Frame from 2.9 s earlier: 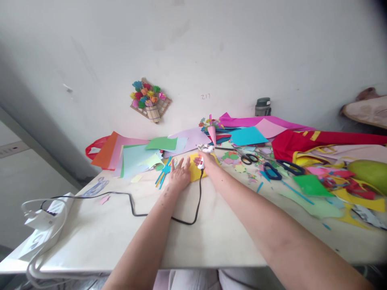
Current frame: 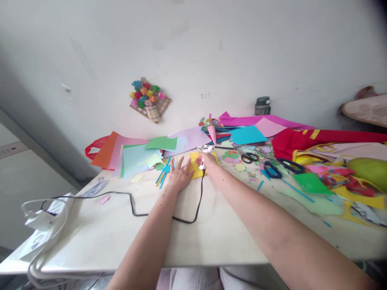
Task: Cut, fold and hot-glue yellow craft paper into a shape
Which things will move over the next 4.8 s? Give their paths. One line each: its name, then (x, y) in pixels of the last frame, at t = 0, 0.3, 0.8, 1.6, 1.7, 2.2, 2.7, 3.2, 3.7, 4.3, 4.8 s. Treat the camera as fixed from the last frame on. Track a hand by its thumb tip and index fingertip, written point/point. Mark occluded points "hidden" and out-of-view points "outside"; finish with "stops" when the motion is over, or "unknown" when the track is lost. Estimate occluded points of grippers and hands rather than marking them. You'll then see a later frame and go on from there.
white hot glue gun: (206, 151) (206, 150) (205, 151) (198, 145) (197, 145) (184, 150) (128, 180) (129, 183) stops
left hand: (193, 170)/(194, 158) (191, 167)/(192, 160) (158, 155)/(161, 161) (182, 158)/(181, 162) (180, 157)/(180, 163) (178, 154)/(177, 158) (127, 180)/(123, 182) (127, 181)/(121, 181) (128, 167)/(126, 170) (192, 156)/(194, 159) (189, 160)/(194, 158)
right hand: (198, 152)/(200, 154) (198, 152)/(199, 154) (198, 152)/(199, 154) (192, 145)/(192, 150) (191, 145)/(190, 151) (182, 151)/(178, 158) (183, 161)/(186, 156) (185, 162)/(187, 158) (186, 161)/(187, 158) (189, 154)/(186, 155) (189, 160)/(187, 160)

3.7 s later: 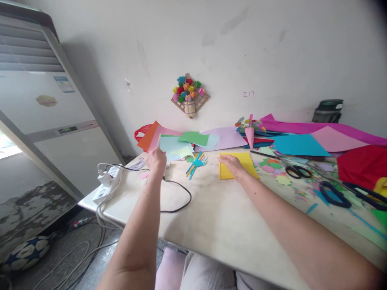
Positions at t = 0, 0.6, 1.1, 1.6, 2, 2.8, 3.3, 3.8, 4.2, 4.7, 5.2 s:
yellow craft paper sheet: (239, 165) (236, 166) (233, 166) (232, 163) (235, 164) (243, 168) stops
left hand: (166, 153)/(164, 155) (227, 155)/(227, 159) (222, 158)/(228, 158) (229, 159)/(234, 159) (228, 159)/(230, 160) (223, 155)/(231, 160) (225, 155)/(232, 160) (226, 155)/(231, 159) (229, 157)/(232, 156) (230, 159)/(231, 158) (232, 158)/(232, 159)
right hand: (218, 159)/(219, 156) (223, 153)/(219, 153) (222, 159)/(220, 158) (232, 154)/(232, 157) (242, 146)/(237, 152) (227, 158)/(229, 161) stops

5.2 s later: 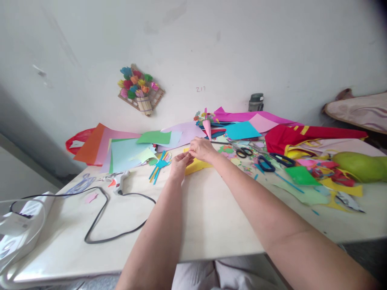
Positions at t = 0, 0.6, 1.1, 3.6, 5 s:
yellow craft paper sheet: (198, 162) (196, 164) (196, 164) (200, 157) (194, 138)
small black-handled scissors: (241, 151) (241, 151) (241, 151) hidden (216, 138)
left hand: (193, 153)/(193, 154) (193, 153)/(192, 154) (193, 153)/(193, 153) (188, 160)/(182, 160) (179, 147)/(172, 146)

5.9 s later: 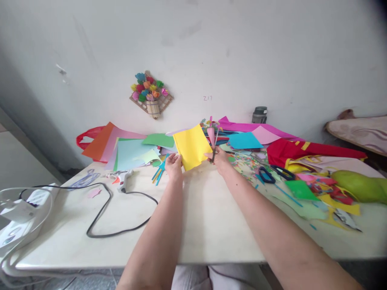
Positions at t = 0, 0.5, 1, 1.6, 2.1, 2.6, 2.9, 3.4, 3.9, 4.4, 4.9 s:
yellow craft paper sheet: (193, 147) (193, 145) (177, 146) (175, 149) (178, 150) stops
small black-handled scissors: (215, 148) (220, 147) (213, 162) (210, 166) (205, 166) stops
left hand: (181, 154)/(175, 154) (187, 157)/(185, 158) (178, 153)/(177, 156) (179, 153)/(177, 156) (182, 154)/(180, 155) stops
right hand: (204, 151)/(209, 148) (210, 148)/(216, 146) (207, 162)/(210, 164) (207, 170)/(212, 174) (200, 170)/(206, 173) stops

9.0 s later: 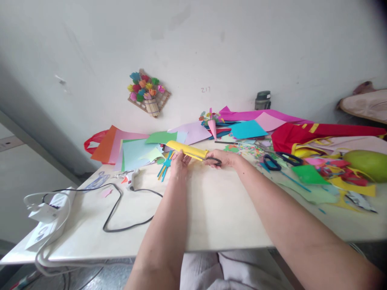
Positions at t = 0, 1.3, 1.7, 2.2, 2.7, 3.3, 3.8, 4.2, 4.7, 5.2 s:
right hand: (203, 165)/(208, 165) (205, 164)/(202, 158) (204, 165)/(207, 166) stops

